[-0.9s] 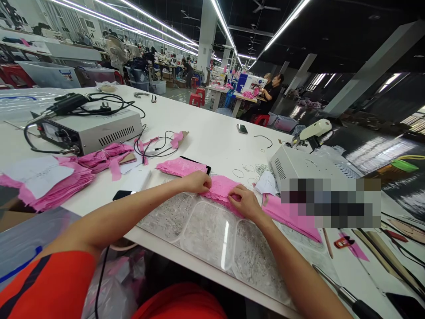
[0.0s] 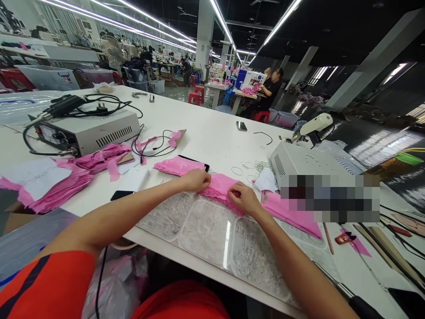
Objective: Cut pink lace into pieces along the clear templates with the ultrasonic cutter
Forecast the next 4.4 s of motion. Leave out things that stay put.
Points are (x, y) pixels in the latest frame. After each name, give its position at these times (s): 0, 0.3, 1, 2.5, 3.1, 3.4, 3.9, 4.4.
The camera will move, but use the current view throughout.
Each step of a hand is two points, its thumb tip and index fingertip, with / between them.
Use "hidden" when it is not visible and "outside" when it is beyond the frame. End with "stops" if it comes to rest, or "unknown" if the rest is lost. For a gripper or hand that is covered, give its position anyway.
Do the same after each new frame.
pink lace piece: (221, 187) (215, 184) (214, 184) (200, 213) (192, 223) stops
left hand: (205, 184)/(206, 188) (206, 184)/(206, 188) (206, 185)/(207, 188) (171, 206)/(181, 207) (200, 189)/(201, 190) stops
right hand: (231, 193)/(230, 197) (217, 189)/(217, 190) (216, 188)/(214, 192) (220, 229)/(212, 225) (215, 191)/(212, 189) (216, 193)/(213, 191) (217, 194)/(212, 192) (206, 188)/(205, 186)

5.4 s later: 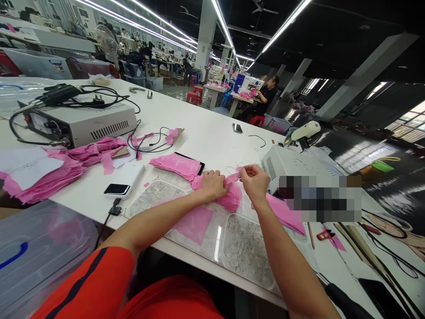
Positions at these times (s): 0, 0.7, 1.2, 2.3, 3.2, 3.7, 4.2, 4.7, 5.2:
pink lace piece: (230, 180) (254, 241) (255, 241) (255, 241) hidden hidden hidden hidden hidden
plain pink fabric piece: hidden hidden hidden (278, 201) (265, 240) (265, 241) (263, 242) (266, 242) (265, 239)
left hand: (228, 184)/(222, 183) (225, 235)/(228, 239) (257, 201)/(256, 203) (267, 196)/(264, 199) (235, 237)/(231, 245) (235, 234)/(232, 243) stops
right hand: (241, 168)/(242, 170) (284, 267)/(289, 280) (287, 228)/(285, 230) (284, 212)/(281, 210) (292, 270)/(285, 261) (298, 276)/(293, 267) (298, 278)/(293, 271) (292, 278)/(289, 270) (245, 260)/(241, 250)

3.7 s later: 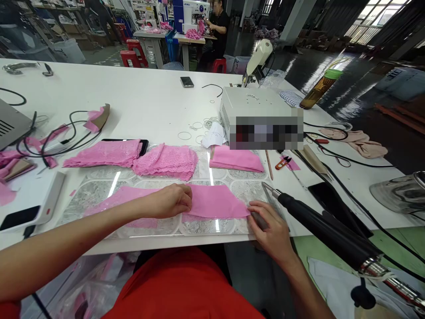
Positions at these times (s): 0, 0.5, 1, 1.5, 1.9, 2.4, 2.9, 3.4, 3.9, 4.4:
plain pink fabric piece: hidden hidden hidden hidden hidden (204, 199) (118, 197) (135, 214) (123, 215) (122, 215)
left hand: (187, 207)/(186, 216) (184, 209)/(186, 218) (187, 207)/(189, 215) (185, 209)/(187, 215) (184, 204)/(186, 208) (181, 205)/(184, 208) (134, 176)/(149, 194) (126, 207)/(124, 209) (109, 209)/(115, 209) (109, 209)/(121, 203)
right hand: (252, 215)/(248, 210) (252, 217)/(248, 213) (244, 222)/(239, 218) (201, 226)/(194, 219) (202, 226)/(194, 220) (235, 206)/(228, 201) (130, 203)/(129, 208) (175, 196)/(176, 195) (163, 198)/(164, 202) (160, 220)/(160, 225)

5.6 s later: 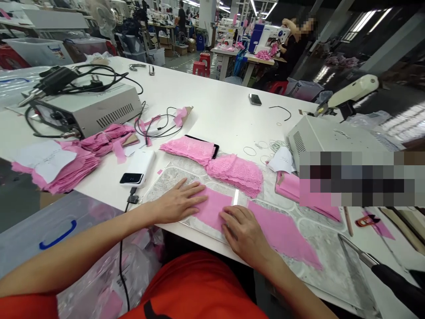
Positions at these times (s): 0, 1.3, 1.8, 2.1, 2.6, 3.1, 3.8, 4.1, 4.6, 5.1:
black handheld ultrasonic cutter: (402, 285) (402, 285) (402, 285) (402, 285) (402, 285) (402, 285) (402, 285) (402, 285) outside outside
left hand: (197, 211)/(207, 199) (263, 238)/(280, 233) (298, 254)/(306, 249) (293, 253)/(305, 249) (302, 264)/(319, 257) (301, 261)/(318, 253) (302, 265)/(315, 255) (302, 265)/(319, 257) (300, 265)/(314, 256) (302, 267)/(313, 257)
right hand: (224, 223)/(217, 215) (328, 264)/(323, 252) (329, 266)/(322, 253) (330, 265)/(321, 251) (334, 276)/(330, 262) (336, 277)/(333, 264) (329, 273)/(328, 261) (361, 285)/(370, 279) outside outside

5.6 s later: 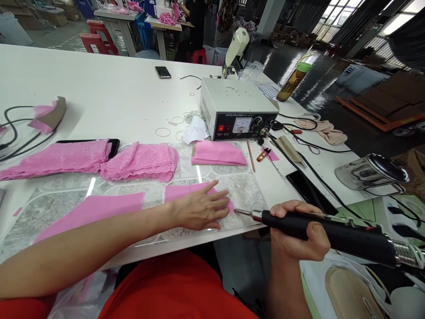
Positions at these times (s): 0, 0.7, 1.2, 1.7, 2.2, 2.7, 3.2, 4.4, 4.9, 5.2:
black handheld ultrasonic cutter: (331, 235) (330, 236) (330, 235) (333, 237) (329, 235) (333, 237) (277, 235) (226, 248) (209, 250) (181, 254)
left hand: (222, 228)/(228, 212) (222, 228)/(227, 212) (222, 229)/(227, 212) (223, 229)/(228, 212) (223, 229)/(228, 212) (201, 218)/(211, 207) (156, 225)/(177, 215) (158, 226)/(176, 219) (110, 238)/(134, 221) (112, 251)/(132, 231)
right hand: (312, 222)/(298, 212) (308, 223)/(296, 213) (307, 223)/(296, 213) (306, 225)/(298, 214) (302, 224)/(294, 214) (305, 227)/(298, 215) (273, 234)/(265, 217) (204, 237)/(198, 229) (194, 246)/(188, 228) (170, 250)/(163, 233)

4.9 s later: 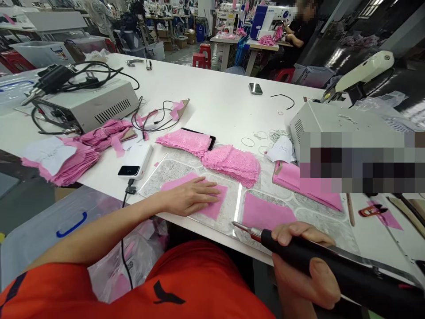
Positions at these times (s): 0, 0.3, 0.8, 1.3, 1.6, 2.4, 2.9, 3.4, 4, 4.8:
black handheld ultrasonic cutter: (345, 277) (310, 261) (303, 254) (296, 249) (297, 249) (271, 231) (234, 209) (194, 191) (185, 186) (195, 184)
left hand: (207, 206)/(222, 202) (201, 215)/(215, 208) (202, 222)/(216, 209) (202, 223)/(216, 209) (196, 218)/(210, 202) (174, 186)/(182, 183) (159, 187)/(180, 187) (163, 189)/(181, 188) (166, 189)/(182, 188) (157, 186)/(175, 183)
right hand: (316, 261)/(306, 240) (286, 249)/(279, 230) (281, 244)/(273, 225) (270, 238)/(265, 227) (273, 237)/(268, 223) (264, 229)/(261, 218) (224, 205)/(221, 190) (182, 186)/(182, 177) (171, 182)/(176, 175) (181, 179)/(183, 174)

